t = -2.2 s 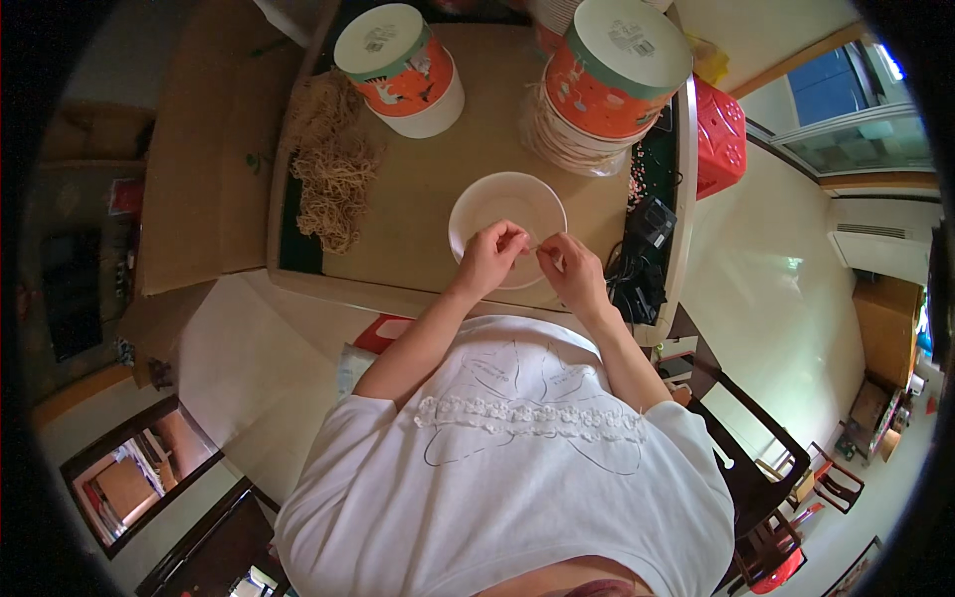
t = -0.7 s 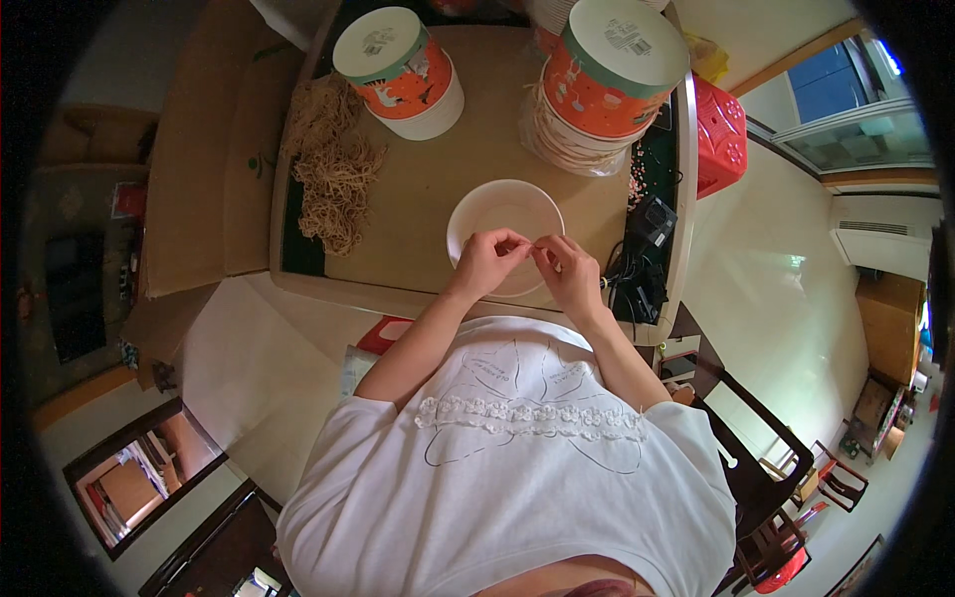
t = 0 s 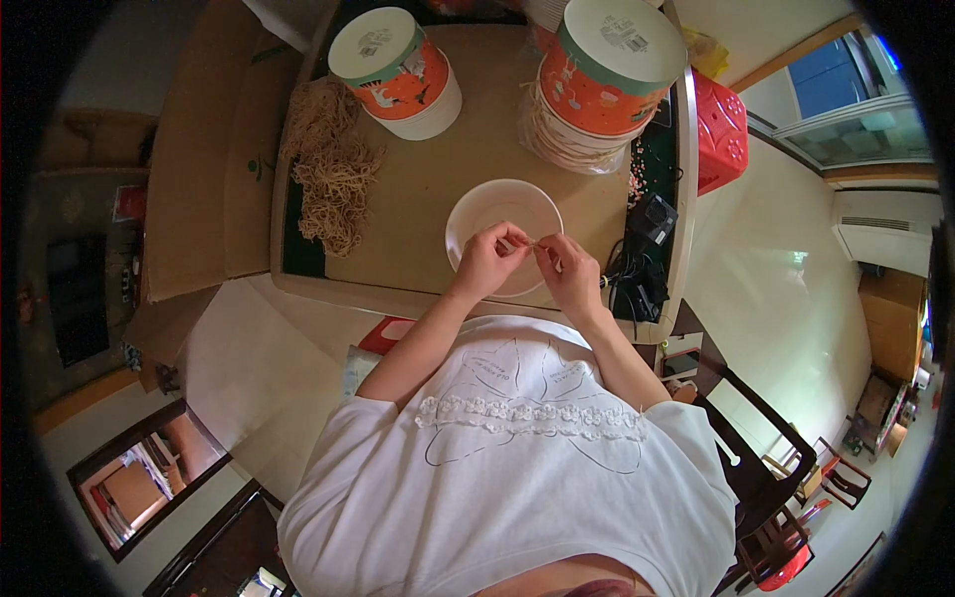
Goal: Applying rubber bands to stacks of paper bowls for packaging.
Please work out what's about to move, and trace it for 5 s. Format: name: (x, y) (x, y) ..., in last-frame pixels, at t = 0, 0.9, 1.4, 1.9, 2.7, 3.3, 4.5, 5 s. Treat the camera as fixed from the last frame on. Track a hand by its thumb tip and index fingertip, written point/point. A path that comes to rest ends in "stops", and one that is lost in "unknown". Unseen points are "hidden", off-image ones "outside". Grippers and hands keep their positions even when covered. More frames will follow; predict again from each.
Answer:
orange paper bowl with white interior: (504, 236) (504, 236) (504, 236) (504, 245) (502, 245) (500, 244) (475, 233) (474, 215)
tan twine string: (533, 245) (529, 244) (530, 246) (537, 245) (531, 245) (528, 241) (465, 268) (432, 239)
left hand: (525, 247)/(525, 242) (522, 240)/(518, 238) (526, 250)/(524, 249) (528, 247)/(526, 245) (519, 240)/(518, 239) (522, 233)/(515, 235) (432, 257)/(430, 252) (392, 221)/(388, 220)
right hand: (539, 253)/(543, 248) (539, 254)/(543, 250) (540, 254)/(541, 246) (539, 255)/(543, 249) (540, 255)/(543, 250) (540, 255)/(542, 249) (511, 283)/(508, 276) (488, 274)/(489, 267)

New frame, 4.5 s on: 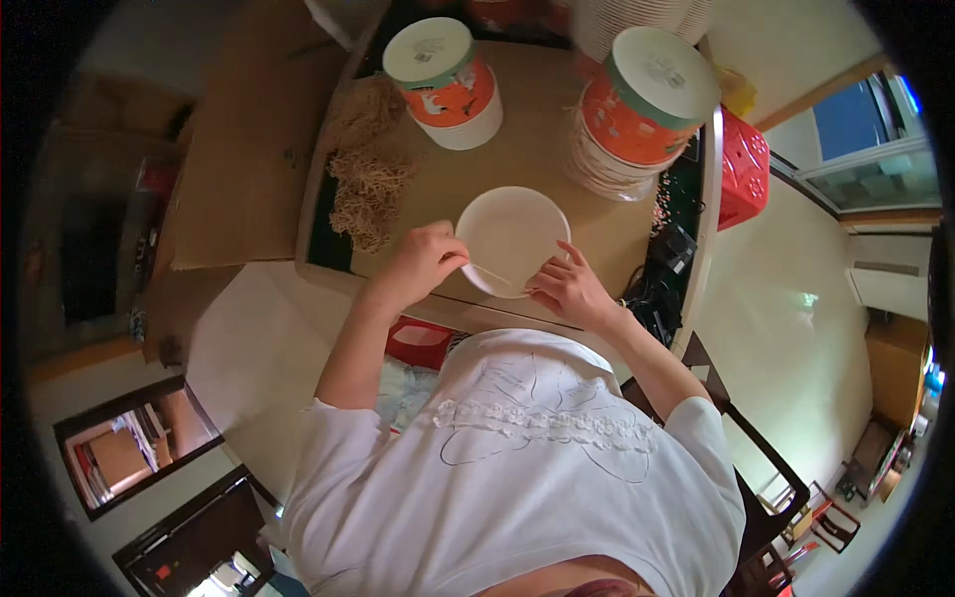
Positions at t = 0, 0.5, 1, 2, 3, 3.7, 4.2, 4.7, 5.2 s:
orange paper bowl with white interior: (513, 242) (526, 224) (539, 223) (545, 247) (538, 234) (562, 234) stops
tan twine string: (495, 276) (466, 245) (542, 257) (520, 267) (540, 263) (561, 255) (568, 254) (561, 251) (573, 266)
left hand: (466, 261)/(465, 256) (429, 223)/(426, 221) (545, 267)/(543, 260) (533, 292)/(534, 289) (559, 274)/(565, 244) (583, 279)/(590, 249) (580, 279)/(590, 243) (580, 283)/(591, 245) (576, 275)/(593, 257)
right hand: (536, 296)/(535, 288) (516, 285)/(518, 278) (561, 238)/(545, 241) (673, 214)/(658, 204) (581, 273)/(586, 254) (600, 264)/(599, 254) (604, 250)/(601, 255) (598, 257)/(599, 256) (597, 268)/(598, 265)

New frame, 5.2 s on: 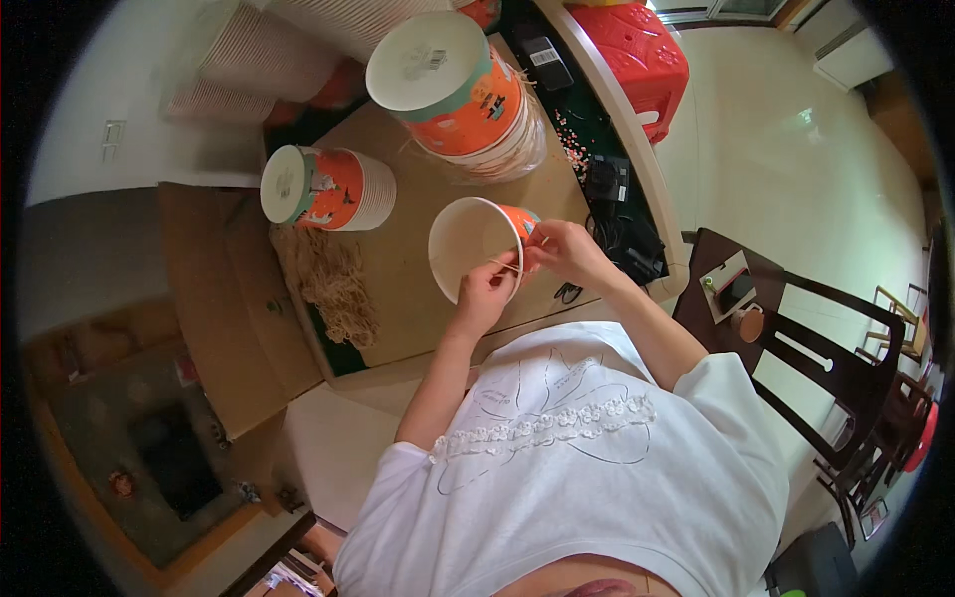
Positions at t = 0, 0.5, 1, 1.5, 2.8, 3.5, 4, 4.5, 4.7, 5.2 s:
orange paper bowl with white interior: (480, 248) (493, 250) (512, 248) (527, 243) (492, 231) (491, 234) (494, 226) (498, 227) (494, 229) (478, 233)
tan twine string: (509, 267) (528, 248) (535, 230) (547, 231) (521, 228) (534, 240) (536, 239) (538, 237) (534, 233) (516, 232)
left hand: (516, 274)/(522, 248) (517, 246)/(518, 249) (536, 254)/(534, 255) (550, 265)/(550, 263) (538, 247)/(519, 225) (540, 252)/(536, 240) (535, 253)/(538, 250) (539, 248)/(532, 247) (530, 234)/(534, 238) (520, 236)/(525, 235)
right hand: (532, 254)/(534, 250) (554, 250)/(554, 246) (538, 217)/(537, 215) (555, 222)/(554, 223) (530, 235)/(526, 231) (541, 239)/(536, 235) (540, 224)/(538, 221) (542, 235)/(539, 230) (539, 238)/(536, 232) (527, 240)/(519, 232)

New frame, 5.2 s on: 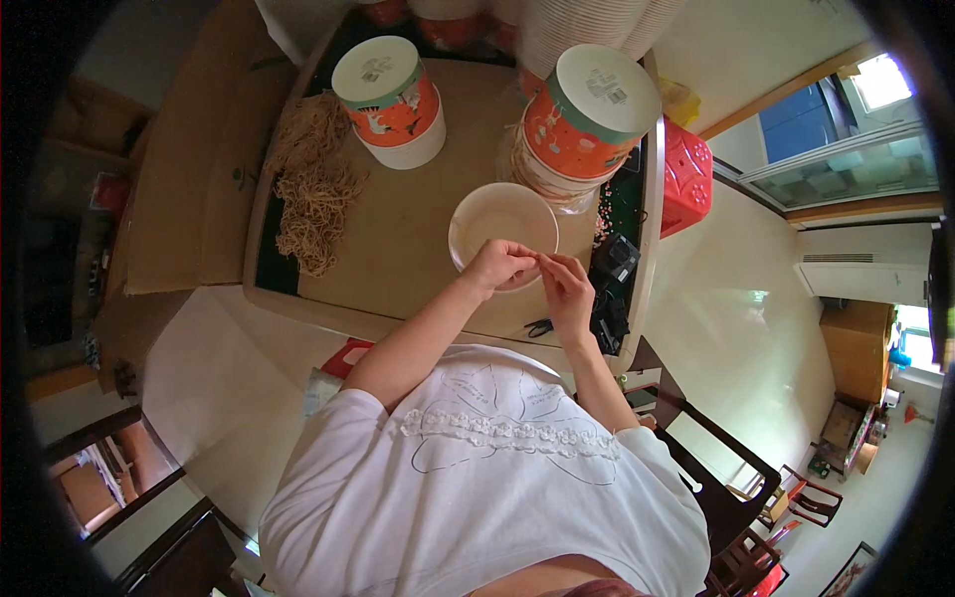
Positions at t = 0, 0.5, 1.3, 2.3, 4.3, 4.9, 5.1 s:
orange paper bowl with white interior: (504, 236) (501, 237) (503, 238) (512, 238) (500, 266) (496, 282) (492, 290)
tan twine string: (537, 255) (533, 258) (534, 257) (530, 267) (514, 289) stops
left hand: (536, 260)/(539, 261) (531, 261)/(530, 259) (524, 255)/(524, 257) (518, 262)/(524, 241) (514, 273)/(508, 275) stops
right hand: (547, 268)/(545, 257) (541, 264)/(541, 257) (543, 267)/(545, 251) (542, 273)/(543, 268) (522, 300)/(526, 294) stops

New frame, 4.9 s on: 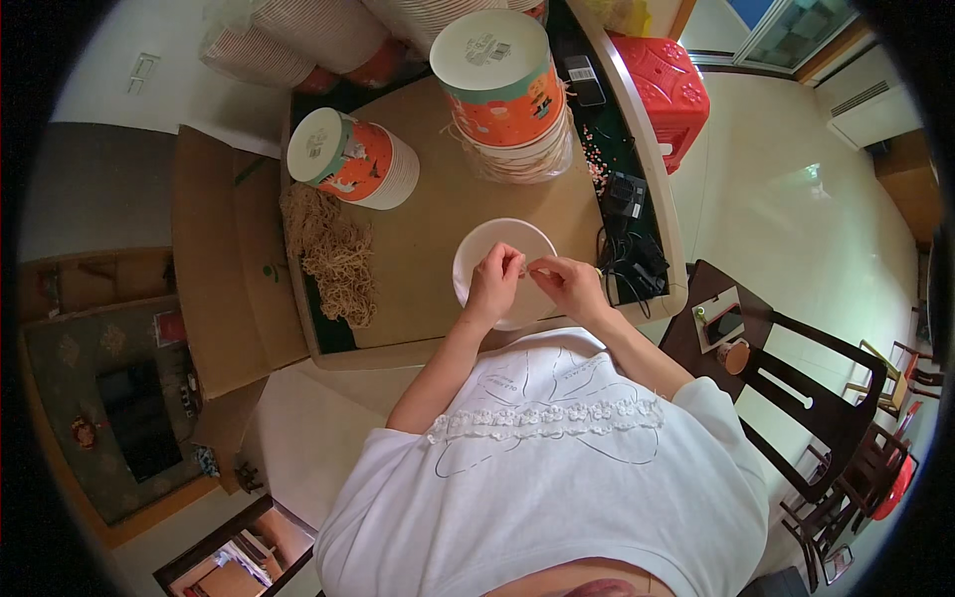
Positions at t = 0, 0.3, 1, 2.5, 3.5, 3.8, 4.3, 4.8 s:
orange paper bowl with white interior: (506, 272) (506, 281) (517, 283) (521, 285) (525, 283) (524, 285) (526, 285) (523, 276)
tan twine string: (527, 270) (527, 270) (537, 276) (545, 295) (517, 291) (521, 283) (517, 262) (514, 268)
left hand: (520, 257)/(516, 261) (520, 259)/(514, 259) (525, 284)/(519, 288) (539, 308)/(531, 313) (477, 308)/(474, 312) (462, 279)/(450, 270) (480, 300)/(474, 309) (465, 297)/(471, 304)
right hand: (538, 279)/(536, 271) (539, 275)/(537, 270) (547, 271)/(548, 265) (556, 288)/(557, 281) (566, 252)/(567, 246) stops

